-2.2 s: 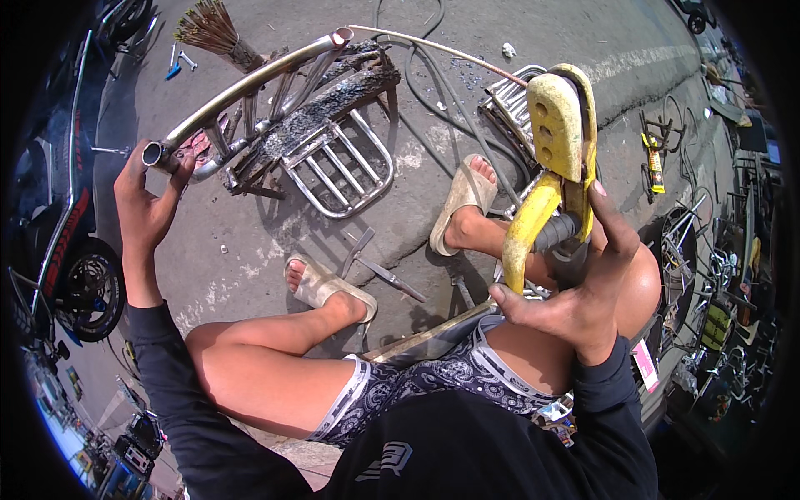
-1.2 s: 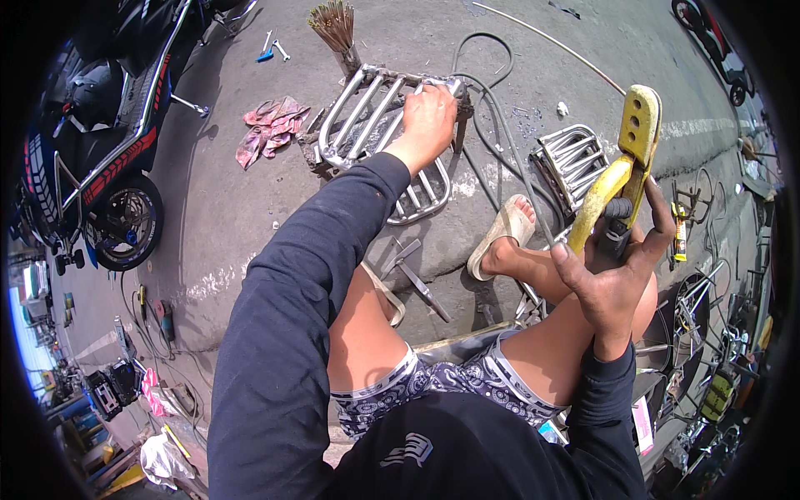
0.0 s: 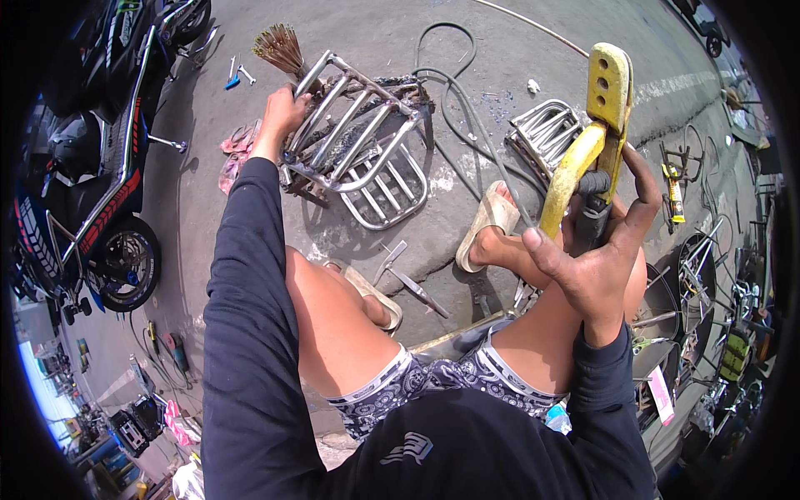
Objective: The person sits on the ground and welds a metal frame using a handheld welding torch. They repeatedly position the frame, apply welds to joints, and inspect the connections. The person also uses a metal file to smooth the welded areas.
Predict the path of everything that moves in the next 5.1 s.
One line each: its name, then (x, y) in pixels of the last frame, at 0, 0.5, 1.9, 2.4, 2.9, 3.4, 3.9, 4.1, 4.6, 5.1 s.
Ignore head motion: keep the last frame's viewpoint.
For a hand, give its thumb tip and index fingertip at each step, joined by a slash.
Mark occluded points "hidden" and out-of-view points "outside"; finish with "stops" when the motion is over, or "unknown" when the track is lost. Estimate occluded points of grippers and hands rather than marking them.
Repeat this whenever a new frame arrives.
steel tube rack frame: (350, 122) (351, 136) (305, 125) (312, 127) (303, 121) (310, 118) (303, 119) stops
yellow welding electrode holder: (596, 147) (605, 153) (509, 162) (506, 162) (460, 149) (462, 151) (486, 139) (507, 136) (516, 138) (484, 131)
left hand: (309, 94)/(296, 92) (323, 125)/(312, 114) (244, 158)/(237, 147) (252, 173)/(242, 153) (249, 148)/(228, 139) (255, 145)/(231, 135) (250, 146)/(239, 134) (252, 149)/(238, 135) (245, 158)/(223, 146) (245, 161)/(224, 148)
right hand: (527, 234)/(623, 146) (533, 233)/(633, 147) (478, 253)/(537, 159) (474, 248)/(528, 157) (452, 212)/(480, 139) (456, 216)/(482, 144) (469, 203)/(507, 134) (485, 199)/(526, 132) (479, 222)/(538, 136) (462, 217)/(509, 123)

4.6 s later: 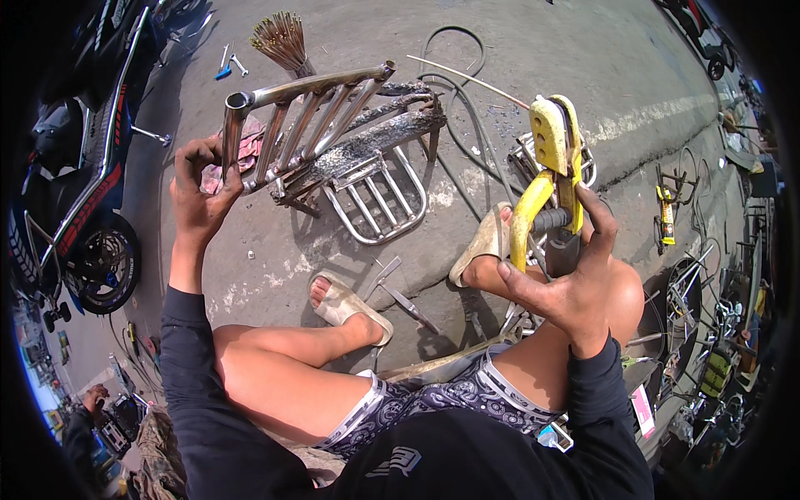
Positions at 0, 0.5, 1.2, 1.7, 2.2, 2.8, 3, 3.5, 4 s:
yellow welding electrode holder: (554, 182) (524, 173) (520, 170) (524, 168) (522, 169) (530, 164) (524, 169) (517, 168) (517, 167)
right hand: (503, 268)/(579, 185) (486, 261)/(558, 173) (483, 261)/(551, 168) (482, 260)/(555, 168) (483, 259)/(551, 168) (481, 262)/(556, 169) (483, 260)/(553, 169) (481, 259)/(548, 168) (479, 260)/(546, 167)

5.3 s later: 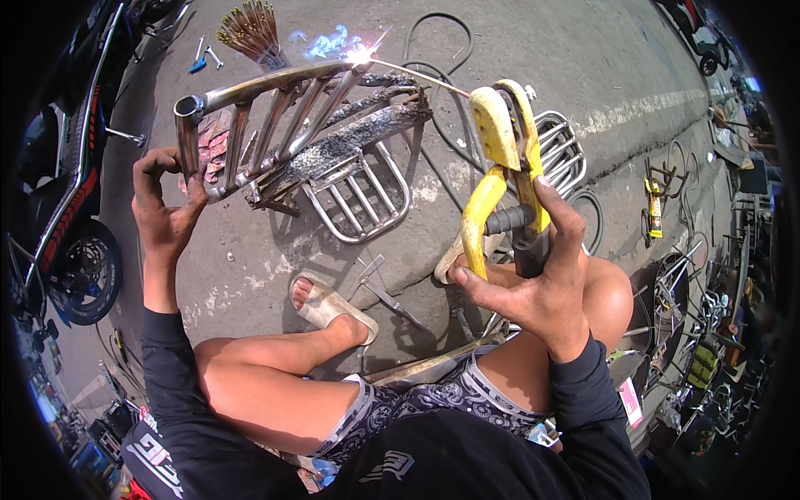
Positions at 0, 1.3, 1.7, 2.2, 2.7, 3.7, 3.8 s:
steel tube rack frame: (265, 126) (261, 124) (263, 124) (263, 123) (273, 123) (188, 242) (183, 234)
yellow welding electrode holder: (508, 176) (504, 177) (503, 174) (545, 165) (578, 161) (593, 151) (591, 147)
left hand: (196, 177)/(171, 159) (194, 176)/(170, 159) (193, 177)/(170, 159) (193, 176)/(171, 155) (202, 157)/(194, 137) (175, 253)/(165, 251) (186, 257)/(176, 251)
right hand: (462, 275)/(542, 179) (466, 270)/(539, 181) (463, 269)/(534, 178) (475, 260)/(573, 170) (504, 250)/(608, 166) (533, 211)/(611, 145) (531, 208)/(607, 144)

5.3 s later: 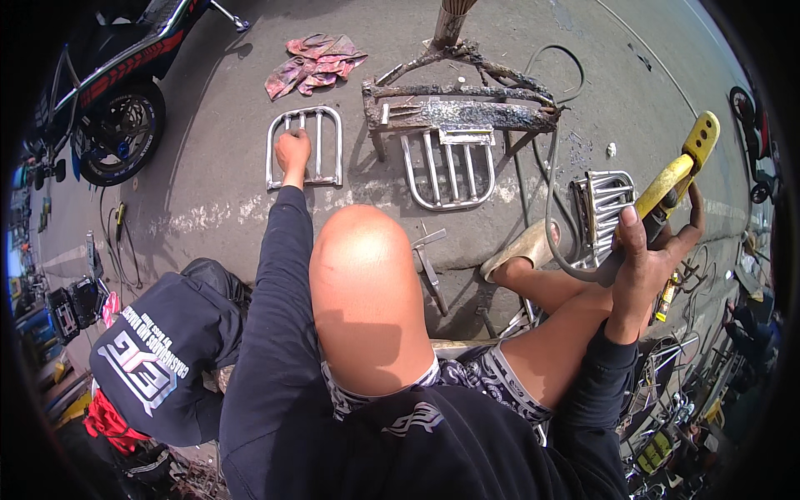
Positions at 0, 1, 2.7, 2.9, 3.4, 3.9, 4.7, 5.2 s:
steel tube rack frame: (306, 147) (325, 132) stops
steel tube rack frame: (450, 169) (441, 176) (485, 87) (488, 91) (450, 71) (444, 104) (460, 77) (465, 76)
yellow welding electrode holder: (672, 179) (718, 247) (750, 241) (634, 161) (544, 149) (531, 147) stops
metal chipping hammer: (429, 265) (429, 265) (429, 265) (429, 265) (429, 265) (426, 269) (485, 220) (523, 184)
left hand: (304, 129)/(300, 137) (402, 179)/(395, 180) (434, 49)/(411, 62) (433, 58)/(399, 78) (396, 64)/(393, 88) (404, 51)/(405, 73) (419, 56)/(417, 77) (429, 77)/(419, 97)
right hand: (630, 204)/(689, 187) (712, 241)/(705, 228) (716, 221)/(742, 217) (615, 182)/(642, 159) (542, 175)/(550, 167) (439, 245)/(425, 236) (507, 232)/(509, 236) (537, 201)/(505, 238)

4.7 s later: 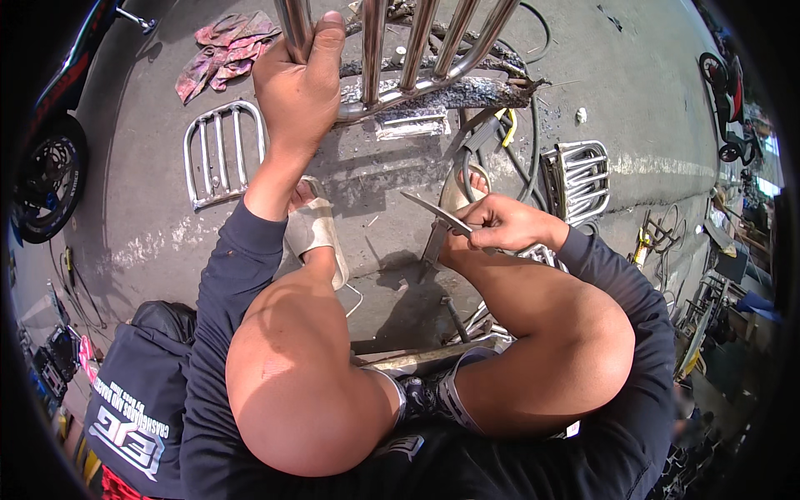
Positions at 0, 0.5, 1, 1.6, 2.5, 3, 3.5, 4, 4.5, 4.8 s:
steel tube rack frame: (400, 47) (398, 48) (404, 54) (399, 55) (352, 67) (335, 75) (400, 66) (410, 60) (403, 62) (371, 61)
metal chipping hammer: (444, 225) (494, 195) (488, 180) (456, 197) (407, 206) (445, 197) (492, 216) (442, 176) (439, 161) (447, 178)
left hand: (335, 26)/(335, 55) (348, 57)/(340, 85) (343, 38)/(352, 75) (283, 66)/(312, 67) (295, 83)/(303, 106) (276, 83)/(286, 105) (326, 60)/(317, 89) (357, 30)/(345, 41) (346, 29)/(329, 52) (297, 41)/(296, 77)
right hand: (472, 241)/(474, 241) (515, 221)/(472, 264) (468, 249)/(481, 232) (438, 237)/(445, 208) (423, 237)/(427, 220) (399, 218)/(405, 206) (432, 224)/(439, 204) (435, 210)/(439, 196) (437, 208)/(440, 193) (438, 215)/(443, 202)

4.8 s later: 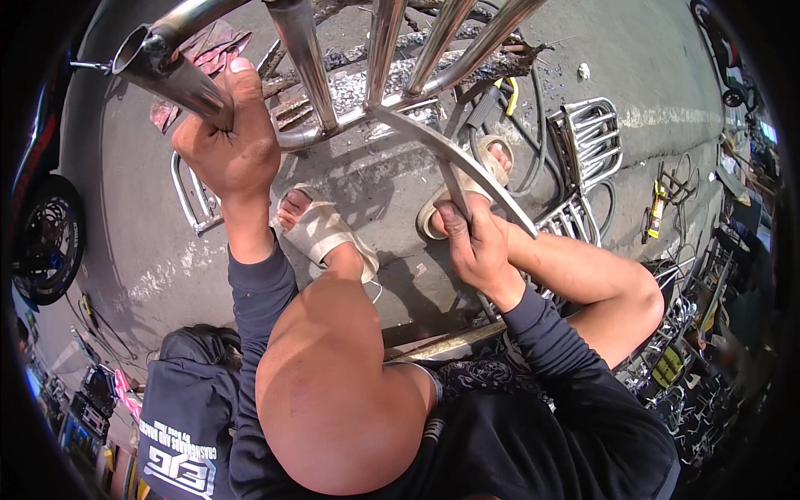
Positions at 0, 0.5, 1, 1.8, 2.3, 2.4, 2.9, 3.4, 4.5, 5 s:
steel tube rack frame: (338, 60) (333, 71) (347, 70) (349, 58) (263, 72) (263, 74) (257, 82) (251, 95) (251, 112) (248, 101)
metal chipping hammer: (450, 169) (443, 139) (443, 138) (477, 168) (487, 164) (456, 161) (474, 163) (479, 171) (422, 127) (437, 119)
left hand: (244, 60)/(255, 99) (236, 105)/(258, 127) (251, 97)/(266, 100) (261, 59)/(256, 85) (185, 113)/(208, 139) (184, 116)/(207, 140) (184, 127)/(203, 158) (189, 146)/(208, 179) (194, 165)/(216, 188) (200, 161)/(218, 184)
right hand: (446, 211)/(450, 196) (449, 190)/(452, 184) (444, 191)/(449, 190) (438, 197)/(443, 186) (434, 215)/(431, 212) (424, 212)/(425, 209) (425, 207)/(430, 201) (416, 209)/(420, 202) (415, 200)/(423, 181) (430, 187)/(437, 183)

